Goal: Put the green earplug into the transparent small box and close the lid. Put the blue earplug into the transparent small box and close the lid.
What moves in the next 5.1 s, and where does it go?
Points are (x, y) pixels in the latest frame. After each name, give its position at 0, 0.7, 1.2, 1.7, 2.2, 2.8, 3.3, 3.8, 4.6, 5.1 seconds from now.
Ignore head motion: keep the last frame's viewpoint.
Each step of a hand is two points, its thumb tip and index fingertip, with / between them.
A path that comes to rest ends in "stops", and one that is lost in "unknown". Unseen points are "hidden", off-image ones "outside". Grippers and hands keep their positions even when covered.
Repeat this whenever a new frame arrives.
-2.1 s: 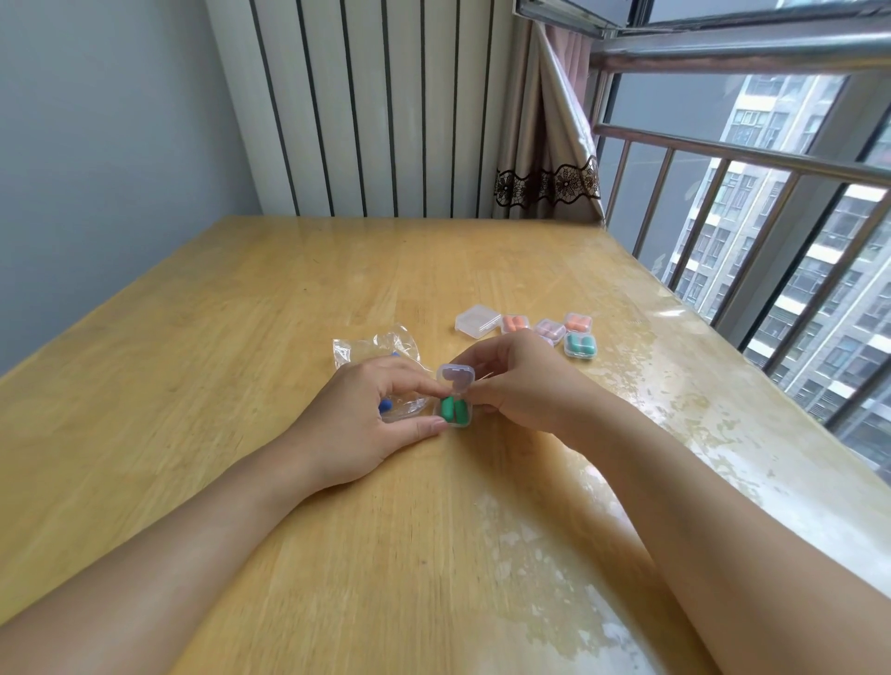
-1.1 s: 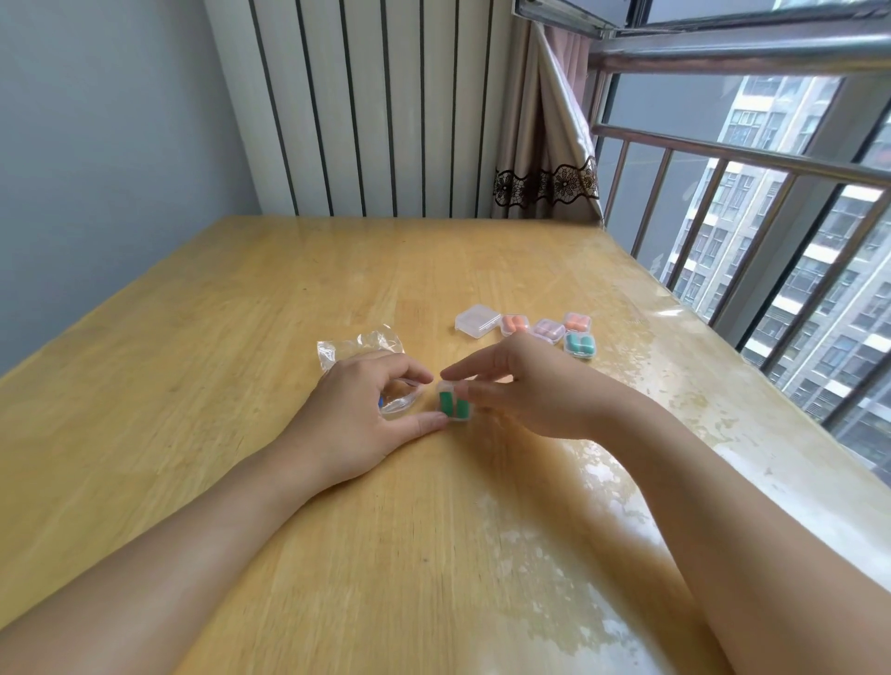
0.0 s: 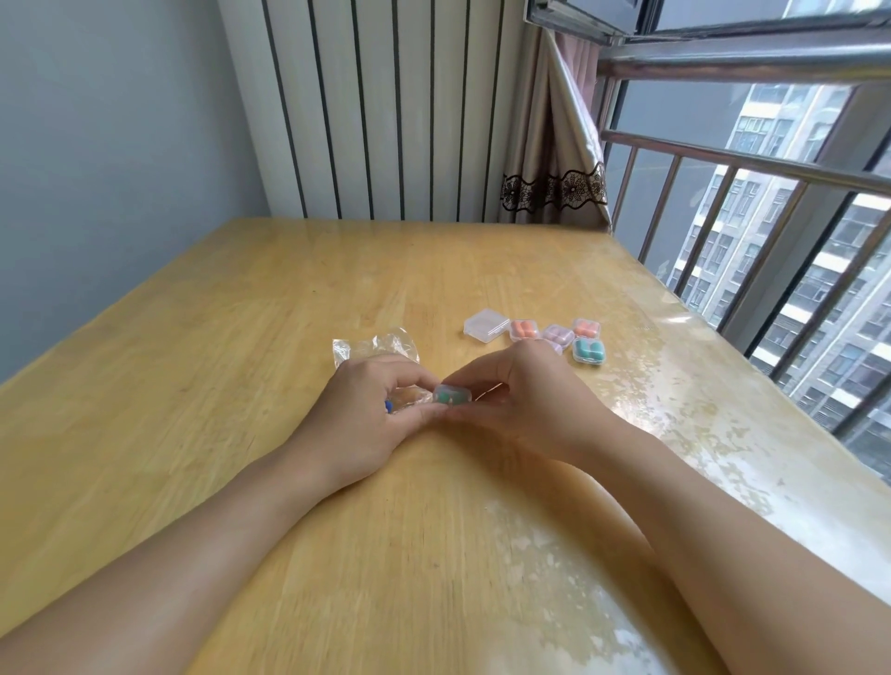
small clear box with green earplugs: (452, 395) (518, 375) stops
small transparent hinged box: (486, 326) (486, 326) (476, 327) (471, 318) (446, 379) (437, 387) (435, 376) (439, 377) (442, 375) (435, 375)
left hand: (446, 402)/(450, 395) (415, 390)/(423, 335) (409, 379)/(417, 339) (429, 381)/(422, 337) (449, 412)/(454, 403) (417, 381)/(440, 375) (449, 391)/(442, 367) (449, 398)/(463, 382) (451, 398)/(438, 403) (437, 404)/(423, 400)
right hand: (445, 405)/(441, 394) (508, 346)/(507, 318) (488, 330)/(464, 321) (479, 345)/(453, 307) (451, 397)/(450, 412) (451, 386)/(432, 395) (439, 377)/(430, 364) (438, 386)/(436, 363) (422, 387)/(440, 354) (429, 381)/(426, 383)

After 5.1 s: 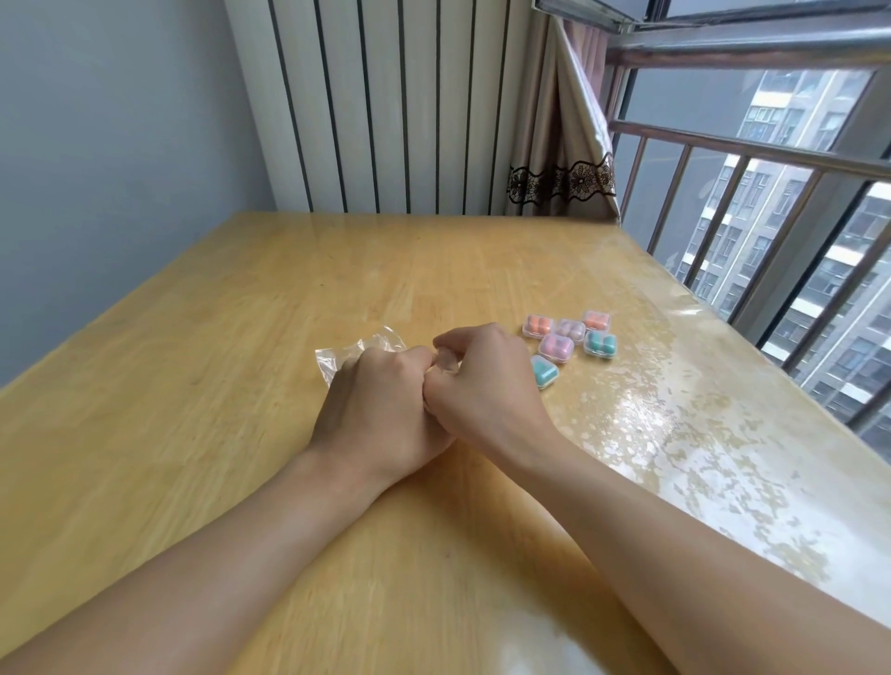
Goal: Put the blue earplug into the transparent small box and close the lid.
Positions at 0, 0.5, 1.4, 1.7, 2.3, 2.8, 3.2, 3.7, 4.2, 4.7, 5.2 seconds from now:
small transparent hinged box: (453, 367) (446, 365) (453, 362) (441, 367) (452, 370) (460, 374) (467, 369) (513, 373) (500, 367) hidden hidden
pair of blue earplugs: (385, 356) (385, 356) (385, 356) (385, 356) (385, 356) (385, 356) (385, 356) (385, 356) (431, 374) (428, 380) (432, 368)
clear plastic bag: (363, 351) (363, 351) (363, 351) (363, 351) (363, 351) (363, 351) (363, 351) (440, 395) (430, 371) (431, 367) (432, 380)
left hand: (447, 397)/(433, 393) (461, 394)/(467, 368) (465, 383)/(451, 334) (468, 392)/(443, 336) (458, 393)/(446, 334) (453, 389)/(447, 326) (434, 361)/(454, 338) (438, 423)/(444, 383) (417, 383)/(421, 387) (414, 358)/(448, 358) (441, 382)/(451, 366)
right hand: (439, 373)/(436, 376) (448, 360)/(441, 376) (467, 373)/(466, 392) (465, 375)/(468, 400) (452, 378)/(481, 390) (484, 355)/(463, 323) (481, 377)/(457, 355) (523, 347)/(518, 350) (510, 343)/(501, 335) (434, 380)/(443, 360) (470, 381)/(433, 367)

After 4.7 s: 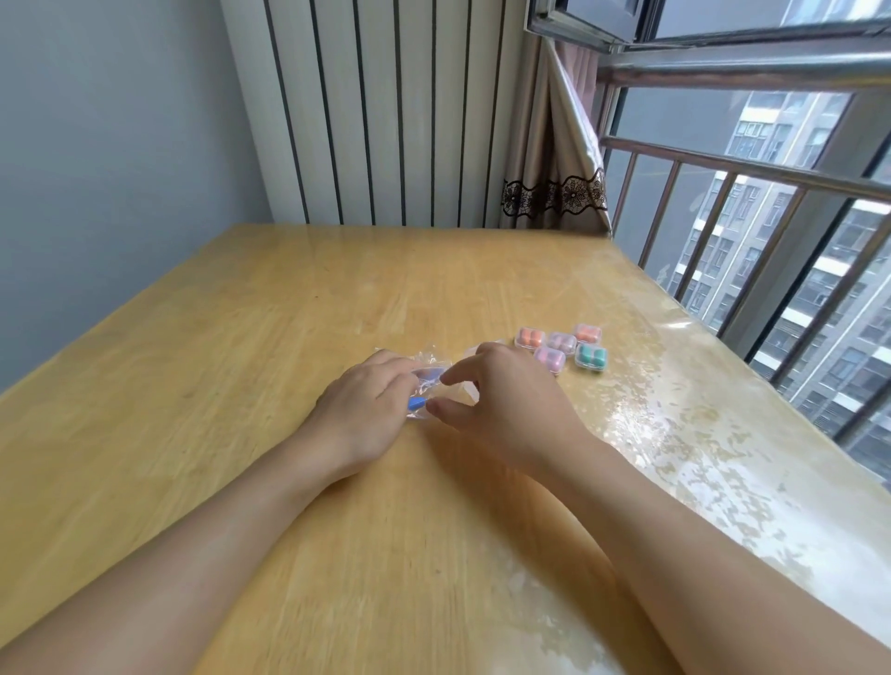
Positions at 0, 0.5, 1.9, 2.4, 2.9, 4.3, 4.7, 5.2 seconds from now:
pair of blue earplugs: (420, 392) (424, 381) (423, 397) (430, 416) (425, 403) (499, 362) (481, 372) (476, 380)
clear plastic bag: (423, 380) (424, 393) (420, 389) (424, 390) (423, 387) (419, 379) (395, 360) (395, 360)
left hand: (407, 372)/(441, 371) (434, 395)/(443, 379) (409, 377)/(431, 399) (439, 391)/(420, 411) (415, 380)/(423, 392) (417, 387)/(417, 354) (462, 410)/(453, 400) (461, 413)/(455, 363)
right hand: (426, 393)/(435, 373) (462, 394)/(426, 380) (428, 390)/(444, 397) (431, 402)/(439, 393) (436, 395)/(439, 400) (509, 368)/(520, 386) (485, 374)/(512, 393) (509, 355)/(529, 378)

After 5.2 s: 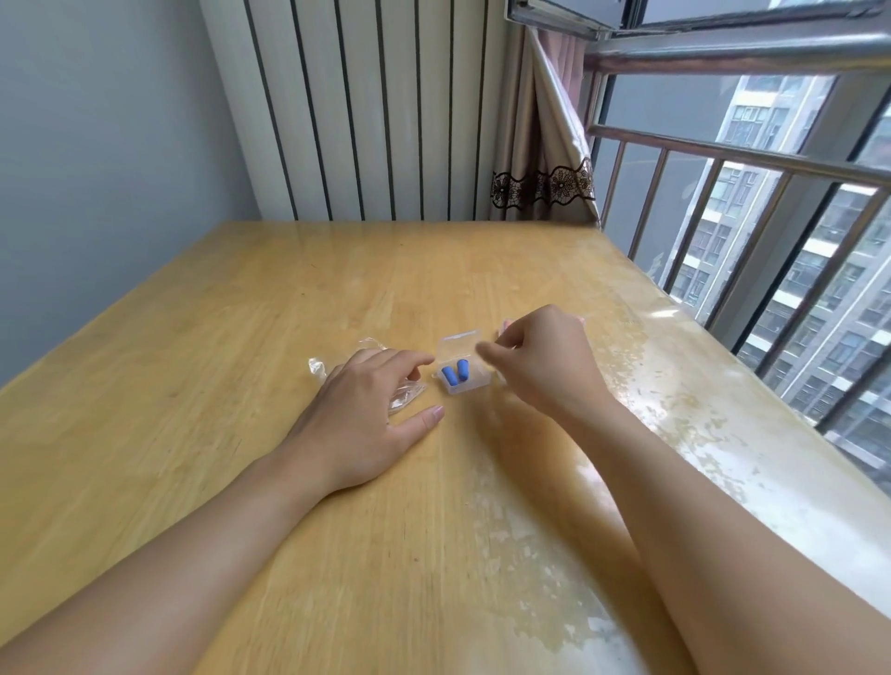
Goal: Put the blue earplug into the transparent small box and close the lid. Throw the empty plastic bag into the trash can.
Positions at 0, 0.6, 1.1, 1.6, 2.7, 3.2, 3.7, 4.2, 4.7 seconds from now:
small transparent hinged box: (464, 369) (465, 359) (461, 363) (458, 371) (464, 349) (472, 345) (482, 340) hidden hidden
pair of blue earplugs: (457, 373) (458, 367) (449, 366) (455, 370) (461, 348) (471, 344) (482, 338) hidden hidden
clear plastic bag: (373, 365) (373, 365) (373, 365) (373, 365) (395, 366) (447, 315) (510, 333) outside outside
left hand: (442, 406)/(437, 357) (452, 384)/(444, 355) (436, 381)/(451, 359) (451, 385)/(453, 359) (421, 389)/(424, 335) (415, 304)/(443, 307) (447, 347)/(446, 347) outside outside
right hand: (491, 347)/(512, 369) (468, 373)/(456, 334) (463, 369)/(452, 361) (465, 377)/(451, 358) (480, 350)/(470, 343) (440, 346)/(442, 338) (523, 321)/(545, 329) outside outside

